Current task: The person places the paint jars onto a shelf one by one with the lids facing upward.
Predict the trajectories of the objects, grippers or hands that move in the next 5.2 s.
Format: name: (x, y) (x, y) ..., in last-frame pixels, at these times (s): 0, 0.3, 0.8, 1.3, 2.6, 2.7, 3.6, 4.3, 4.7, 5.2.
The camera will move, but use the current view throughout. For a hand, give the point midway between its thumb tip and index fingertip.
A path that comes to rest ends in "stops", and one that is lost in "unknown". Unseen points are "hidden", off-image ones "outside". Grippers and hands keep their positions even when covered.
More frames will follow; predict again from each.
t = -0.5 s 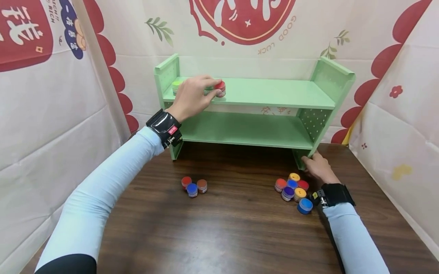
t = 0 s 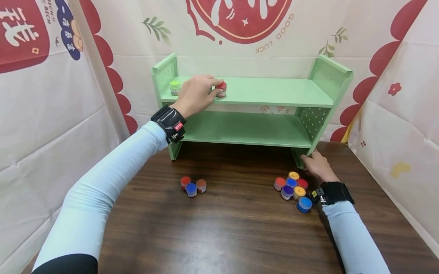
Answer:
paint jar with bright red lid: (185, 183) (185, 183) (185, 183) (185, 183) (184, 184) (183, 184) (194, 175) (202, 173) stops
left hand: (231, 87) (233, 87) (235, 89) (222, 110) (195, 177) (195, 179) (203, 171) (212, 171) stops

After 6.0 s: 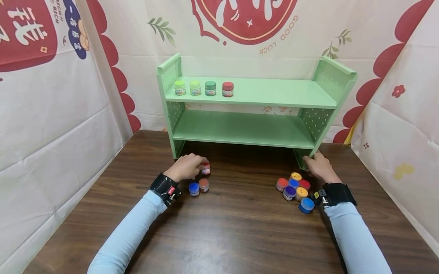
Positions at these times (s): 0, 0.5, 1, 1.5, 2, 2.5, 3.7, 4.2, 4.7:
paint jar with bright red lid: (206, 168) (207, 167) (213, 151) (227, 119) (242, 93) (246, 91) stops
left hand: (214, 166) (215, 163) (220, 149) (234, 117) (251, 90) (255, 88) (241, 125) (226, 145) (214, 182)

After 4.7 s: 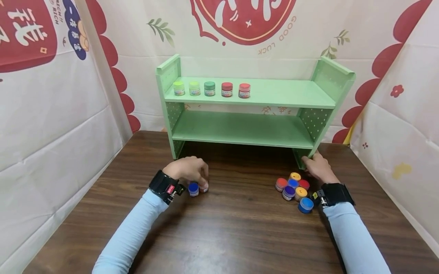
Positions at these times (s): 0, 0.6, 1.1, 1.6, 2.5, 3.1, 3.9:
paint jar with brown lid: (204, 186) (209, 180) (210, 178) (211, 177) (212, 176) (211, 176) (226, 158)
left hand: (214, 182) (218, 182) (218, 178) (221, 177) (220, 173) (220, 173) (235, 156)

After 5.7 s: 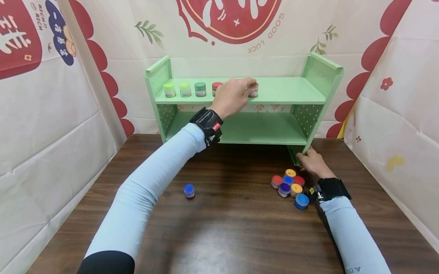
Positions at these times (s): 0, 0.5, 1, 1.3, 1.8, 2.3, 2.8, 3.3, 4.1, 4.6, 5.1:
paint jar with blue lid: (189, 191) (189, 191) (189, 191) (189, 191) (189, 191) (189, 191) (199, 182) (205, 178) (208, 175) (208, 173) (212, 171)
left hand: (263, 87) (261, 85) (229, 122) (219, 150) (196, 181) (194, 186) (204, 180) (213, 175) (217, 173) (215, 170) (219, 168)

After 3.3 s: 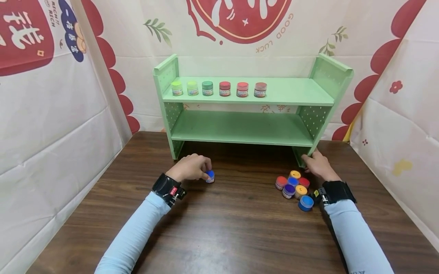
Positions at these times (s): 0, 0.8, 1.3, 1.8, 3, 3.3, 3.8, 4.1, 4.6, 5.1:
paint jar with blue lid: (210, 177) (213, 174) (213, 172) (217, 170) (277, 109) (278, 92) stops
left hand: (218, 174) (221, 172) (220, 169) (224, 168) (286, 108) (288, 90) (284, 90) (285, 90) (279, 101) (229, 126)

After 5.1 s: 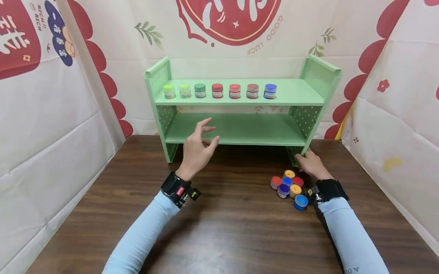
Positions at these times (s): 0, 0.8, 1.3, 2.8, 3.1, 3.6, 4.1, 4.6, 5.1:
paint jar with orange-red lid: (276, 183) (276, 183) (276, 183) (274, 183) (268, 180) (267, 178) (267, 177) (268, 175) (276, 156)
left hand: (223, 127) (162, 122) (175, 137) (175, 148) stops
right hand: (304, 152) (304, 155) (312, 153) (275, 180) (271, 177) (271, 175) (273, 174) (272, 171) (281, 151)

